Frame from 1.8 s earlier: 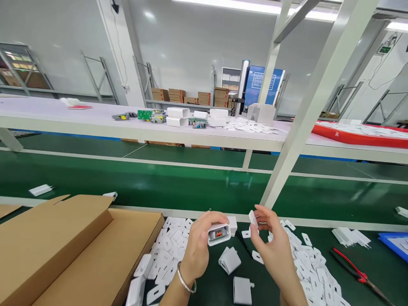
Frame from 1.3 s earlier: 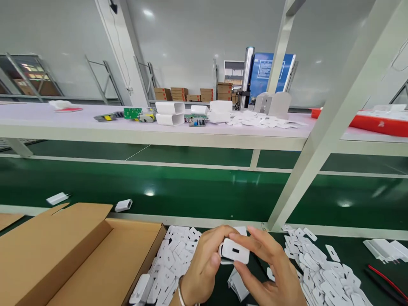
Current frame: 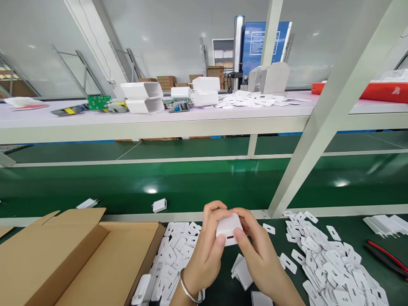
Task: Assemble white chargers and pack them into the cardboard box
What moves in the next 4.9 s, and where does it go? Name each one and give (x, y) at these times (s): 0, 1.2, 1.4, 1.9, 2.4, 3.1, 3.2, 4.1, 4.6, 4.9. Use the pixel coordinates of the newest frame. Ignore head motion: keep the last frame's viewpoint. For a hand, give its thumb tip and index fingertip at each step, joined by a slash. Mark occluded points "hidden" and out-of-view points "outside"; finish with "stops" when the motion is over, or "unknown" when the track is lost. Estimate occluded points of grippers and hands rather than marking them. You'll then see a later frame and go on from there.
white charger: (228, 228) (230, 223) (232, 224) (250, 253) (223, 249) stops
white charger: (241, 223) (241, 223) (241, 223) (241, 223) (241, 223) (242, 226) (242, 224) outside outside outside
white slotted charger cover: (231, 239) (233, 231) (233, 230) hidden hidden hidden hidden hidden hidden hidden
white slotted charger cover: hidden hidden hidden (313, 293) (291, 266) (291, 268) (294, 264) outside outside outside
left hand: (222, 230)/(232, 216) (221, 221)/(236, 218) (218, 224)/(238, 213) (247, 250)/(257, 234) (218, 253)/(220, 235) (252, 230)/(245, 218) (242, 226)/(244, 220) outside outside outside
right hand: (234, 225)/(228, 218) (229, 223)/(226, 213) (233, 223)/(229, 212) (254, 239)/(242, 233) (293, 266)/(288, 256) (288, 264)/(285, 253) (290, 263)/(284, 249) outside outside outside

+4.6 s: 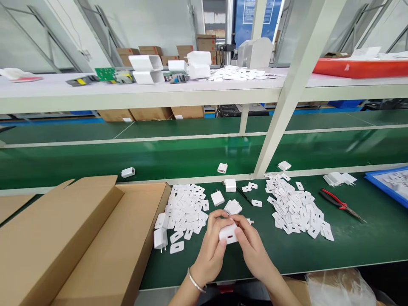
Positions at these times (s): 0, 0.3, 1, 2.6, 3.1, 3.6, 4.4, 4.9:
white charger: (228, 233) (227, 235) (224, 236) hidden hidden (215, 241) (217, 201) (215, 231)
white slotted charger cover: (230, 237) (228, 243) (224, 246) hidden hidden hidden hidden (217, 239)
left hand: (224, 235)/(234, 223) (224, 236)/(234, 228) (221, 242)/(231, 233) unknown
right hand: (235, 225)/(227, 220) (233, 232)/(229, 226) (226, 241)/(225, 227) unknown

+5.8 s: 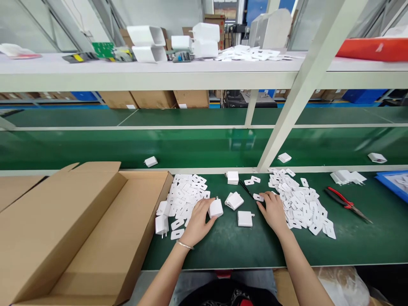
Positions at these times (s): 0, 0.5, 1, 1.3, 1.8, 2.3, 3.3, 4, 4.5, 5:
white charger: (151, 162) (171, 159) (194, 158) (217, 158) hidden (204, 223) (201, 225) (207, 230) (208, 226) (205, 226)
white slotted charger cover: (258, 197) (259, 197) (260, 196) (266, 194) (241, 212) (268, 201) hidden hidden hidden hidden
black tweezers: (246, 190) (246, 190) (246, 190) (246, 190) (246, 190) (246, 190) (285, 208) (257, 236) (253, 232) (257, 233)
left hand: (215, 214)/(216, 200) (186, 164)/(180, 157) unknown
right hand: (260, 199)/(259, 195) (265, 199)/(261, 190) (263, 197)/(259, 194) (271, 196)/(266, 192) (248, 209)/(243, 208) (263, 193)/(264, 196) (267, 200)/(260, 201) (238, 236)/(231, 237) (235, 233)/(228, 234) (238, 234)/(231, 238)

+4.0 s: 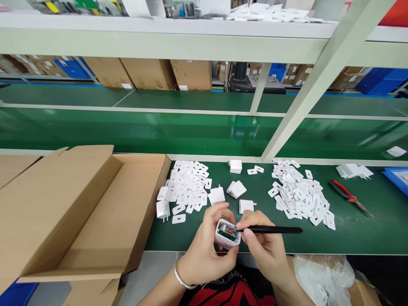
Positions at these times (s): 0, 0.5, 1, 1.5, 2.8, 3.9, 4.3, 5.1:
white charger: (228, 233) (227, 232) (225, 232) (210, 209) (227, 215) (229, 217) (232, 216) (224, 216)
white slotted charger cover: hidden hidden hidden hidden (237, 220) (232, 227) (233, 227) (226, 226)
black tweezers: (268, 229) (263, 226) (268, 228) (264, 195) (262, 186) stops
left hand: (231, 245)/(229, 205) (232, 243)/(229, 204) (228, 240)/(225, 205) (213, 214)/(213, 199) (226, 219)/(229, 207) (227, 224)/(228, 204) (228, 227)/(226, 205) (224, 224)/(223, 209)
right hand: (244, 227)/(238, 229) (241, 224)/(234, 225) (244, 225)/(238, 229) (261, 188)/(254, 185) (238, 214)/(240, 214) (238, 219)/(233, 207) (236, 220)/(233, 206) (229, 222)/(226, 205)

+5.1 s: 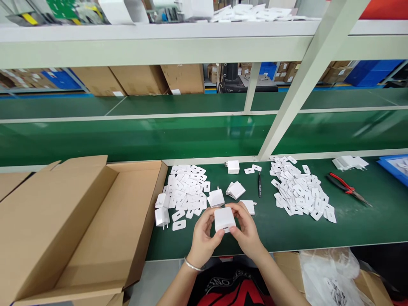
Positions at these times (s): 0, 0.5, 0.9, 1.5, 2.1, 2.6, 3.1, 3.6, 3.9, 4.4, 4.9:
white charger: (224, 218) (217, 197) (214, 196) hidden hidden (216, 198) stops
white charger: (236, 189) (236, 189) (236, 189) (238, 189) (233, 199) (233, 219) (233, 222) (236, 215) (235, 217) (232, 216) (234, 220)
white slotted charger cover: hidden hidden (279, 203) (273, 205) (282, 205) (250, 219) (236, 223) (239, 226) (238, 228) (233, 222) (237, 230)
left hand: (225, 226)/(223, 211) (216, 205)/(215, 192) (215, 204)/(208, 192) (239, 197)/(237, 184) (232, 201)/(237, 189) (235, 227)/(244, 209) (236, 227)/(244, 212) (235, 227)/(235, 204) (236, 230)/(243, 215) (226, 220)/(238, 211) (233, 233)/(241, 217)
right hand: (229, 224)/(226, 207) (254, 205)/(253, 194) (276, 204)/(275, 200) (274, 205)/(272, 197) (275, 199)/(275, 197) (257, 215)/(251, 210) (241, 218)/(236, 216) (241, 220)/(239, 204) (240, 222)/(237, 202) (234, 223)/(234, 204) (237, 229)/(235, 207)

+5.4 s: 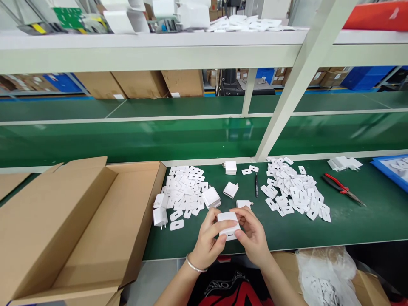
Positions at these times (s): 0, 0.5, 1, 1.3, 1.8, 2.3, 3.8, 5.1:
white charger: (229, 225) (232, 224) (219, 209) (211, 192) stops
white charger: (243, 204) (243, 204) (243, 204) (243, 204) (245, 207) (240, 215) (237, 220) (245, 225)
white slotted charger cover: hidden hidden (272, 204) (272, 204) (267, 207) (258, 212) (240, 222) (244, 238)
left hand: (227, 235)/(238, 223) (232, 233)/(231, 215) (219, 215)/(215, 200) (210, 198)/(207, 185) (239, 214)/(242, 197) (241, 222)/(242, 204) (233, 223)/(236, 213) (240, 234)/(236, 214)
right hand: (235, 229)/(231, 212) (237, 231)/(234, 211) (244, 218)/(247, 194) (269, 203)/(272, 200) (267, 208)/(263, 207) (258, 211)/(252, 214) (242, 220)/(242, 220) (244, 234)/(241, 218)

